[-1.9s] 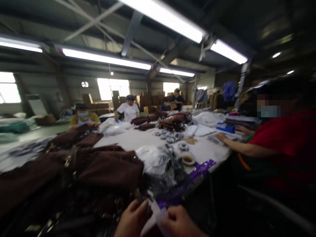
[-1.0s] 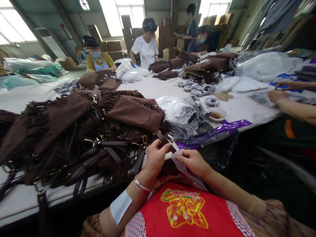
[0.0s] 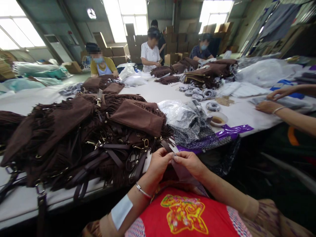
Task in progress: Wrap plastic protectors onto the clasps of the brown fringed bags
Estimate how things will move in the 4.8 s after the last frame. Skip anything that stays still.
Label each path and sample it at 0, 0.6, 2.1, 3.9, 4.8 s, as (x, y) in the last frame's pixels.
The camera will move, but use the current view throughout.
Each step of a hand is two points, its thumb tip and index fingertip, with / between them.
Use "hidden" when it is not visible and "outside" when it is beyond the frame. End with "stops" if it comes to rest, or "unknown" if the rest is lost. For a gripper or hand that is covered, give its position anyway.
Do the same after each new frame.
brown fringed bag: (139, 118) (139, 118) (139, 129) hidden (143, 128)
long clear plastic protector sleeve: (181, 169) (183, 168) (173, 164) hidden (174, 166)
left hand: (174, 152)/(172, 150) (166, 139)/(166, 139) unknown
right hand: (174, 158)/(172, 160) (178, 162)/(179, 166) (165, 142)/(165, 146) unknown

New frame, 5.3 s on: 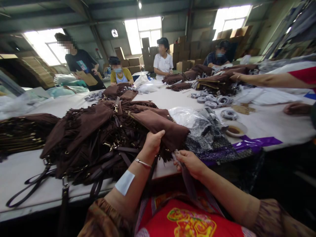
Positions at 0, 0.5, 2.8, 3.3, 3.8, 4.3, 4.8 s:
long clear plastic protector sleeve: (185, 174) (170, 165) (165, 154) (165, 157) (165, 159) (166, 162) (165, 159)
right hand: (174, 154)/(175, 159) (165, 144)/(165, 143) unknown

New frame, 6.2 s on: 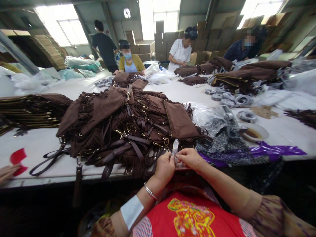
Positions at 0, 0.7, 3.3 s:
brown fringed bag: (179, 120) (179, 120) (180, 113)
long clear plastic protector sleeve: (174, 155) (173, 168) (218, 166)
left hand: (174, 156)/(175, 161) (176, 155)/(177, 157) (169, 109)/(165, 106)
right hand: (177, 156)/(177, 159) (176, 153)/(175, 155) (209, 135)/(206, 137)

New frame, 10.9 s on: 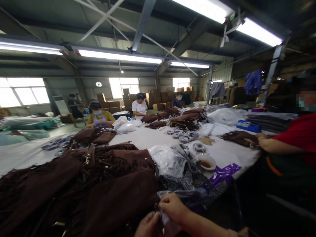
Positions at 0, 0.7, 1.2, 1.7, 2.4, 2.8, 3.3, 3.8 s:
short clear plastic protector sleeve: (168, 223) (164, 226) (169, 232) (170, 233) (171, 232) (172, 232) (172, 231) (169, 228)
right hand: (160, 206)/(164, 213) (163, 213)/(166, 222) (171, 225)/(176, 236) (171, 227)/(172, 233) (169, 224)/(173, 235) (170, 228)/(170, 231) (169, 223)/(170, 231) (164, 214)/(170, 221)

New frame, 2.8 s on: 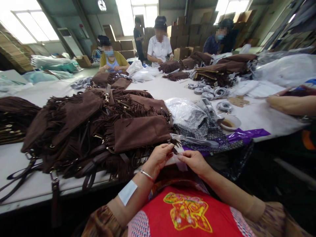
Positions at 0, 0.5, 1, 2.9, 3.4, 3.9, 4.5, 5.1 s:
short clear plastic protector sleeve: (179, 159) (179, 159) (176, 157) hidden (173, 147) (171, 149) (169, 148) (170, 156)
left hand: (175, 145)/(173, 148) (176, 147)/(174, 150) (167, 146)/(169, 146) unknown
right hand: (178, 157)/(176, 158) (177, 154)/(177, 158) (173, 148)/(177, 153) unknown

